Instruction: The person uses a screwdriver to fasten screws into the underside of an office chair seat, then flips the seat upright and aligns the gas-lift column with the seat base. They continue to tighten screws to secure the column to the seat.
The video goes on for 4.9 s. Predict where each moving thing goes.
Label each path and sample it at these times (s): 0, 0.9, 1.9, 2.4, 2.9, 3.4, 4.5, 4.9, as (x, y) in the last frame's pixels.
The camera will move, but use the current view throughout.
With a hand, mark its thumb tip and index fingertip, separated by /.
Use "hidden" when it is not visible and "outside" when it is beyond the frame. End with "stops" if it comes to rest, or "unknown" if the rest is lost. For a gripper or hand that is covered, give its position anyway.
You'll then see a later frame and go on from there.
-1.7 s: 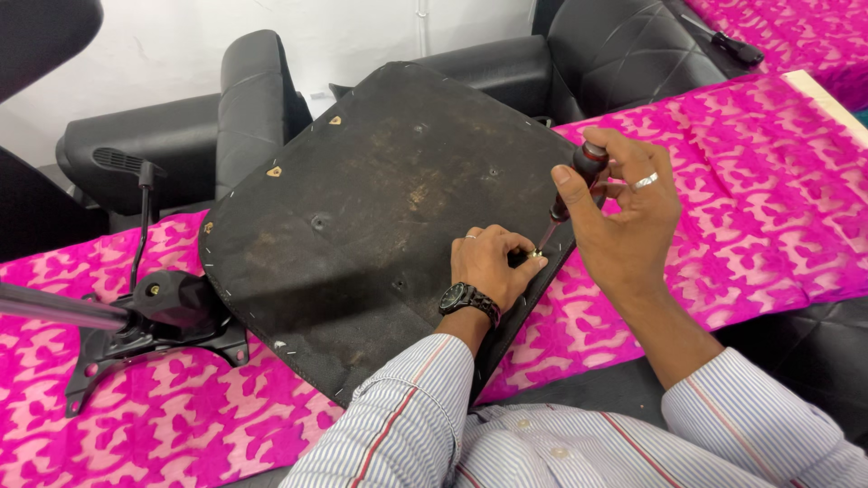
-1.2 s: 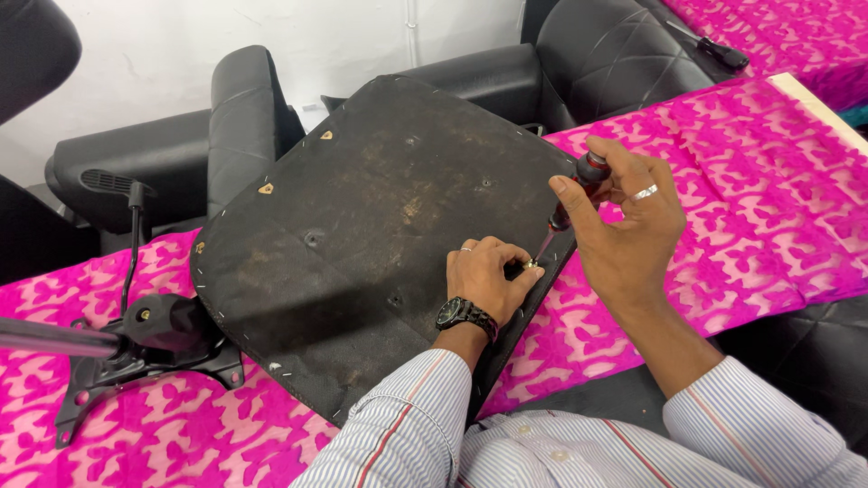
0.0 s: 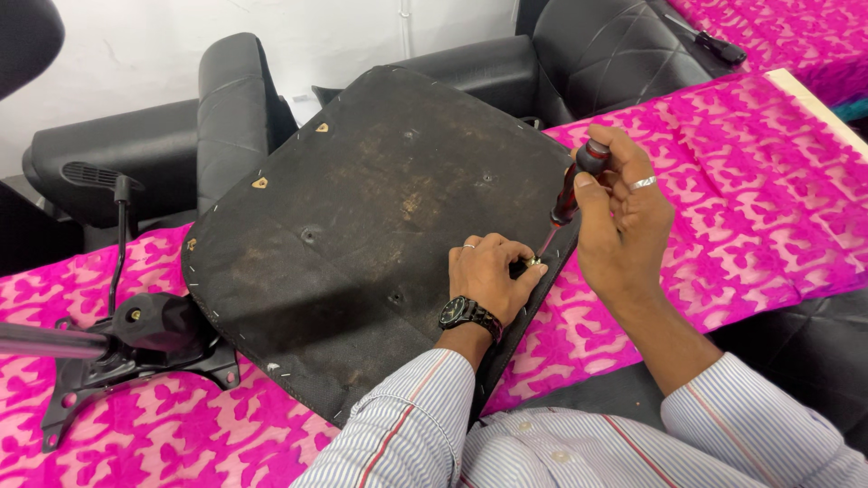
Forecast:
right hand: (584, 181)/(591, 138) (557, 186)/(593, 146) (584, 167)/(593, 116) (579, 178)/(601, 134) (570, 186)/(591, 140) (584, 174)/(603, 127) (578, 174)/(601, 132) (592, 172)/(610, 126)

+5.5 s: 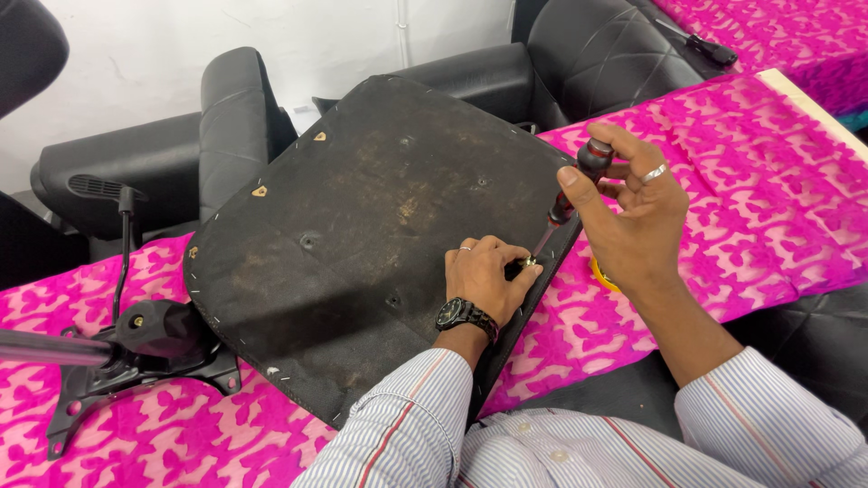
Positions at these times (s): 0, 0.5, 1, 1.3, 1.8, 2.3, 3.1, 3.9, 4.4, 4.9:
right hand: (568, 177)/(592, 133) (559, 175)/(584, 138) (576, 169)/(588, 125) (554, 175)/(572, 127) (553, 181)/(577, 138) (545, 185)/(571, 142) (580, 183)/(590, 133) (564, 182)/(583, 142) (589, 170)/(610, 120) (562, 181)/(587, 129)

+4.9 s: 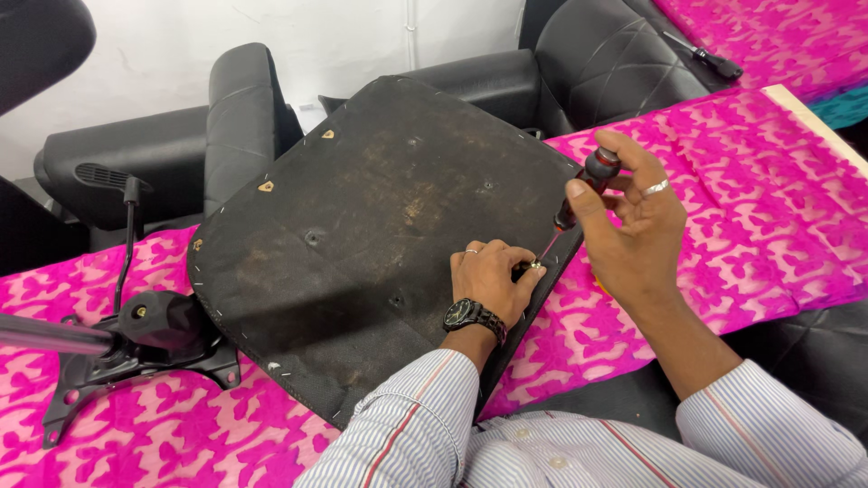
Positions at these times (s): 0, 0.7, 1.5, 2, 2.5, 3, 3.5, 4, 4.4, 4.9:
red and black screwdriver: (571, 207) (643, 199) (548, 251) (551, 250) (542, 259) (535, 261) (538, 251) (542, 256) (542, 251) (544, 248)
left hand: (541, 271)/(531, 263) (536, 270)/(526, 270) (526, 278)/(526, 266) (513, 271)/(519, 255) (508, 273)/(518, 257) (510, 270)/(521, 258) (508, 271)/(516, 255) (509, 269)/(520, 254) (509, 271)/(519, 255) (529, 273)/(524, 264)
right hand: (573, 187)/(599, 136) (672, 159)/(706, 108) (530, 269)/(545, 262) (526, 271)/(546, 259) (530, 271)/(549, 268) (534, 270)/(538, 265) (526, 265)/(547, 262) (528, 266)/(554, 274) stops

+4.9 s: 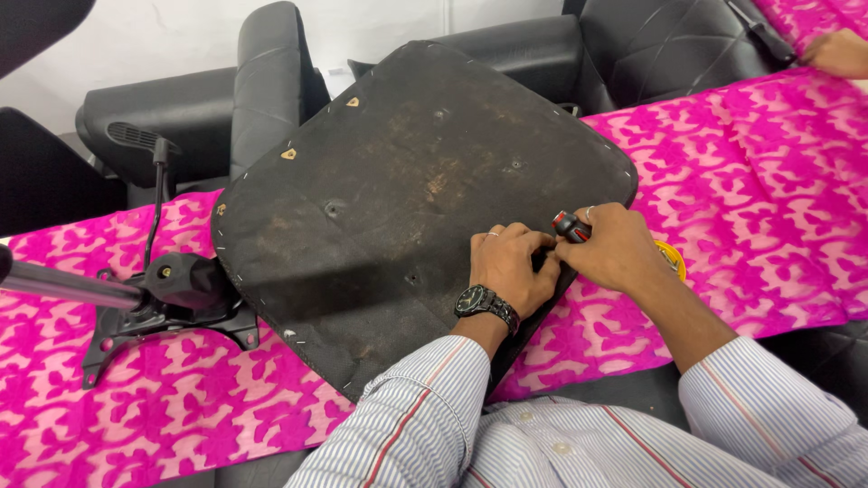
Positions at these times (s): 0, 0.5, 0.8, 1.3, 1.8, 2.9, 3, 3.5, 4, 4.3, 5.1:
red and black screwdriver: (575, 230) (577, 231) (580, 235) (659, 250) (681, 253) (607, 249) (605, 236) (464, 186) (271, 154) (267, 155) (224, 135)
black office chair seat: (414, 207) (414, 207) (414, 207) (414, 207) (414, 207) (414, 207) (414, 207) (425, 220) (435, 227) (434, 229) (419, 228)
left hand: (557, 256)/(552, 246) (556, 258)/(546, 250) (548, 255)/(545, 253) (554, 255)/(546, 258) (553, 256)/(544, 259) (586, 253)/(576, 250) (592, 265)/(576, 255) (479, 219)/(471, 222) (283, 167)/(263, 182) (285, 172)/(254, 189) (243, 153)/(232, 163)
right hand: (561, 249)/(582, 252) (558, 250)/(567, 247) (555, 255)/(560, 257) (616, 255)/(632, 266) (640, 253)/(659, 266) (605, 227)/(639, 190) (597, 218)/(636, 183) (568, 249)/(609, 222) (545, 281)/(558, 281) (541, 279)/(552, 278) (551, 276)/(550, 276)

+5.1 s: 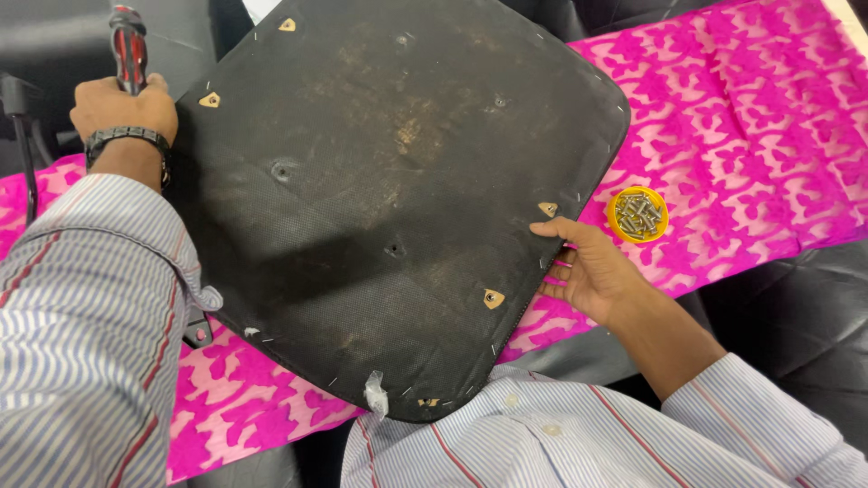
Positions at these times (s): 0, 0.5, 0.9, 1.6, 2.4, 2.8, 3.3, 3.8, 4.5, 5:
red and black screwdriver: (130, 61) (153, 75) (89, 46) (102, 274) (119, 311) (128, 309) (239, 239) (590, 170) (609, 165) (629, 219)
black office chair seat: (388, 176) (393, 180) (426, 119) (418, 155) (401, 198) (400, 200) (388, 220) stops
left hand: (160, 85)/(148, 99) (185, 85)/(150, 107) (140, 49)/(113, 86) (156, 234)/(181, 285) (168, 276)/(195, 316) (175, 277)/(200, 313) (294, 216)/(289, 240) (525, 245)/(498, 209) (496, 254)/(484, 223) (495, 255)/(483, 223)
right hand: (540, 228)/(536, 228) (542, 229)/(539, 216) (610, 149)/(596, 136) (582, 113)/(567, 118) (557, 130)/(556, 136) (540, 138)/(548, 136) (465, 195)/(461, 171) (580, 138)/(584, 118) (586, 176)/(617, 146) (581, 143)/(600, 117)

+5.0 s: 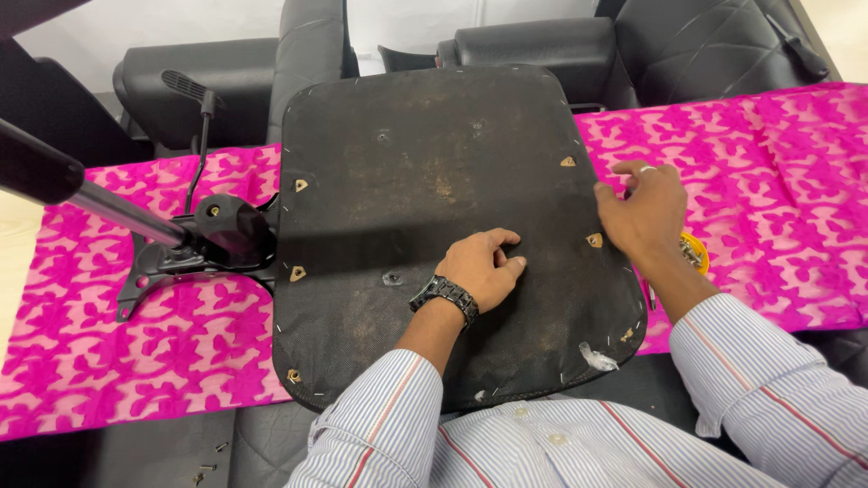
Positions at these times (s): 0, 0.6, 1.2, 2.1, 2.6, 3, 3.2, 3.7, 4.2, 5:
gas-lift column with mounting plate and base: (184, 239) (184, 239) (184, 239) (184, 239) (184, 239) (184, 239) (184, 239) (161, 233) (28, 189) (383, 143)
left hand: (519, 266)/(511, 242) (510, 269)/(509, 262) (459, 321)/(432, 262) (446, 336)/(411, 276) (425, 330)/(392, 276) (216, 209)/(116, 209) (117, 171)/(3, 182) (103, 148)/(46, 135) outside (396, 42)/outside
right hand: (600, 186)/(618, 167) (498, 235)/(512, 221) (480, 260)/(501, 216) (464, 286)/(481, 230) (450, 262)/(482, 209) (443, 263)/(481, 179) (440, 265)/(478, 180) (447, 263)/(490, 184) (447, 266)/(487, 185) (517, 232)/(532, 198)

